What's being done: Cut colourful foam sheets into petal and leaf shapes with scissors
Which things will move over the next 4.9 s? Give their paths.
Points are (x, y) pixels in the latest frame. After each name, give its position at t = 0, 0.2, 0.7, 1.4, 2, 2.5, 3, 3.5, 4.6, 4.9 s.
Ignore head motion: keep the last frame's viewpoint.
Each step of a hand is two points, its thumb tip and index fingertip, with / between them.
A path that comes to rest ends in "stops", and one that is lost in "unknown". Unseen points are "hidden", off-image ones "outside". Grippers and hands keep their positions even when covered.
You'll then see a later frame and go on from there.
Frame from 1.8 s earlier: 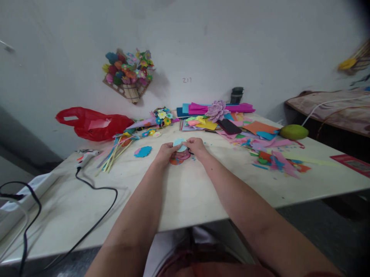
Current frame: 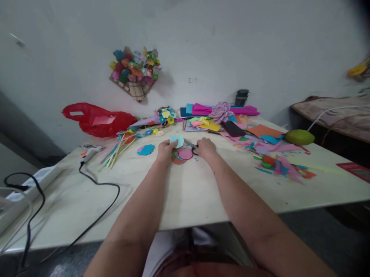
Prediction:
right hand: (196, 148)/(198, 145) (198, 149)/(197, 145) (198, 146)/(198, 143) (184, 145)/(187, 149) (183, 147)/(187, 152) (182, 148)/(187, 152) (183, 148)/(186, 152) (184, 149)/(186, 152) (186, 149)/(185, 151) (188, 149)/(185, 151)

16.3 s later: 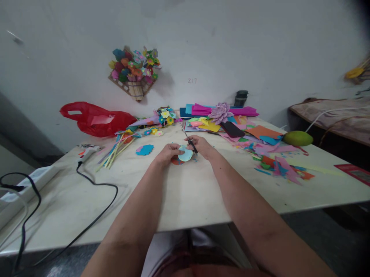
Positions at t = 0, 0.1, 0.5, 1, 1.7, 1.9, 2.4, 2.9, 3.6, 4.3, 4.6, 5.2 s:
light blue foam circles: (185, 153) (184, 153) (181, 147) (179, 144) (172, 140) stops
left hand: (184, 153)/(181, 153) (184, 152)/(181, 152) (183, 149)/(180, 148) (180, 144)/(178, 144) (174, 140)/(173, 139) stops
right hand: (187, 148)/(185, 141) (187, 148)/(186, 140) (187, 147)/(187, 140) (187, 145)/(187, 141) (183, 146)/(185, 151) stops

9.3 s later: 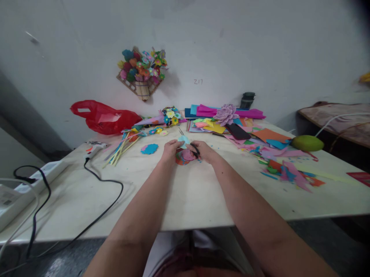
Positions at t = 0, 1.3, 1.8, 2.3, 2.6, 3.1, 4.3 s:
light blue foam circles: (184, 142) (181, 145) (181, 146) (185, 149) (186, 148) (184, 147) (189, 155)
black-handled scissors: (190, 143) (189, 146) (190, 146) (198, 137) (196, 140) (192, 144) (194, 141)
left hand: (185, 142)/(179, 145) (181, 145)/(179, 144) (181, 146)/(179, 145) (185, 149)/(182, 149) (186, 148)/(183, 149) (185, 146)/(181, 147) (189, 156)/(187, 155)
right hand: (185, 146)/(189, 150) (184, 151)/(189, 151) (186, 151)/(190, 151) (192, 142)/(194, 141) (192, 142)/(193, 146) (191, 146)/(193, 153) (191, 149)/(191, 141)

